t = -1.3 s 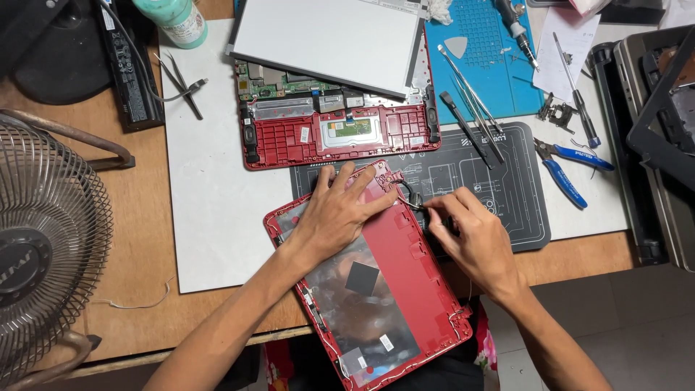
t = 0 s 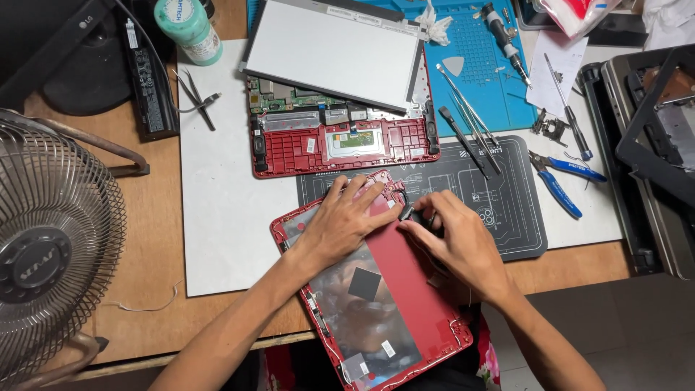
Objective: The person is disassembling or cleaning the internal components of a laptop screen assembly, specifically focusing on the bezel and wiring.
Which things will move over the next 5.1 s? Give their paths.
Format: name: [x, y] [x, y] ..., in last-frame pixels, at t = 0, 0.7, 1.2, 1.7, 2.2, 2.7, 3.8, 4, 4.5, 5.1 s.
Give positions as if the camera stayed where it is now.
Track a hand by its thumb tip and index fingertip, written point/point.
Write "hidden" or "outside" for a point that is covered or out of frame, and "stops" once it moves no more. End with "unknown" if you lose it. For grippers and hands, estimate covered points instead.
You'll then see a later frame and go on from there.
thin laptop display cable with black sleeve: [410, 215] [408, 227] [409, 233] [409, 231] [412, 227] [415, 224] [417, 229] stops
left hand: [372, 209]/[395, 210] [371, 211]/[392, 205] [372, 214]/[395, 206] [383, 220]/[397, 209] [381, 219]/[396, 208] [377, 218]/[397, 208] [392, 234]/[405, 225] [392, 238]/[407, 224] stops
right hand: [407, 226]/[416, 209] [421, 199]/[421, 189] [411, 252]/[419, 243] [417, 248]/[420, 242] [421, 242]/[420, 235] [433, 236]/[425, 229] [440, 252]/[438, 238] [428, 260]/[428, 243] [428, 257]/[423, 245] [433, 255]/[426, 243]

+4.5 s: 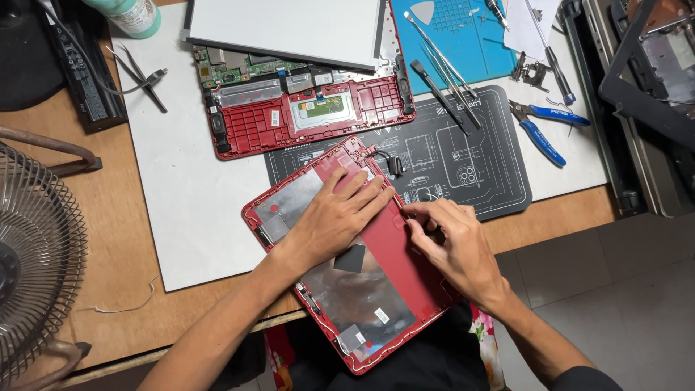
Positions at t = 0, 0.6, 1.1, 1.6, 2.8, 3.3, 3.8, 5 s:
left hand: [371, 209]/[389, 193] [367, 210]/[387, 191] [368, 210]/[388, 201] [373, 216]/[391, 206] [371, 216]/[397, 209] stops
right hand: [409, 224]/[403, 212] [414, 222]/[406, 210] [408, 222]/[401, 217] [415, 228]/[410, 216] [418, 229]/[413, 223] [425, 221]/[419, 217] [415, 227]/[413, 224] [435, 217]/[420, 217]

